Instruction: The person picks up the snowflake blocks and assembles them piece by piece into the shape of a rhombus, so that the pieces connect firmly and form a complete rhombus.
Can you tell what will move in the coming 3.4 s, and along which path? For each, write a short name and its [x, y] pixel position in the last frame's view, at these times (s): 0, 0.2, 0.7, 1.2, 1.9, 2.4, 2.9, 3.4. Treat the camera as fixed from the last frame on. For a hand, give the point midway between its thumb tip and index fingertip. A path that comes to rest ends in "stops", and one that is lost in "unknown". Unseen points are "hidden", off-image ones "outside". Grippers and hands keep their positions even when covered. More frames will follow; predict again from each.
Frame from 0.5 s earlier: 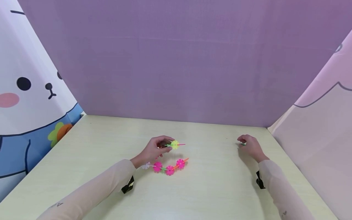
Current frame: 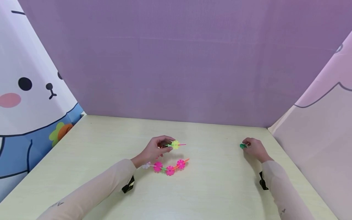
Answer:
dark green snowflake block: [243, 146] [243, 146] [242, 146] [239, 143] [217, 146] [199, 148] [191, 147] [189, 147]
right hand: [242, 147] [242, 147] [242, 146] [239, 141] [218, 144] [199, 146] [190, 144] [188, 144]

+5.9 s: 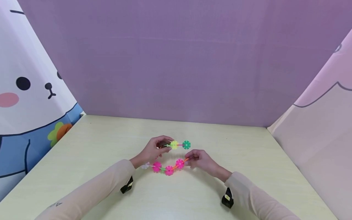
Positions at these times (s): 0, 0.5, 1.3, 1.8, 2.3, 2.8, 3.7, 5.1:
right hand: [185, 161] [185, 157] [183, 151] [182, 147] [182, 145] [182, 145] [183, 143] [183, 142]

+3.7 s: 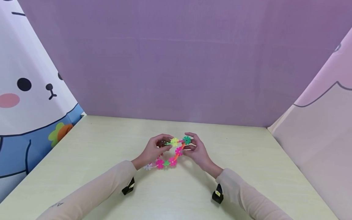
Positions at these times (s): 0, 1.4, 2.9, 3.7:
multicolored snowflake block chain: [167, 155] [168, 154] [170, 151] [177, 152]
dark green snowflake block: [187, 141] [188, 140] [183, 127] [180, 129]

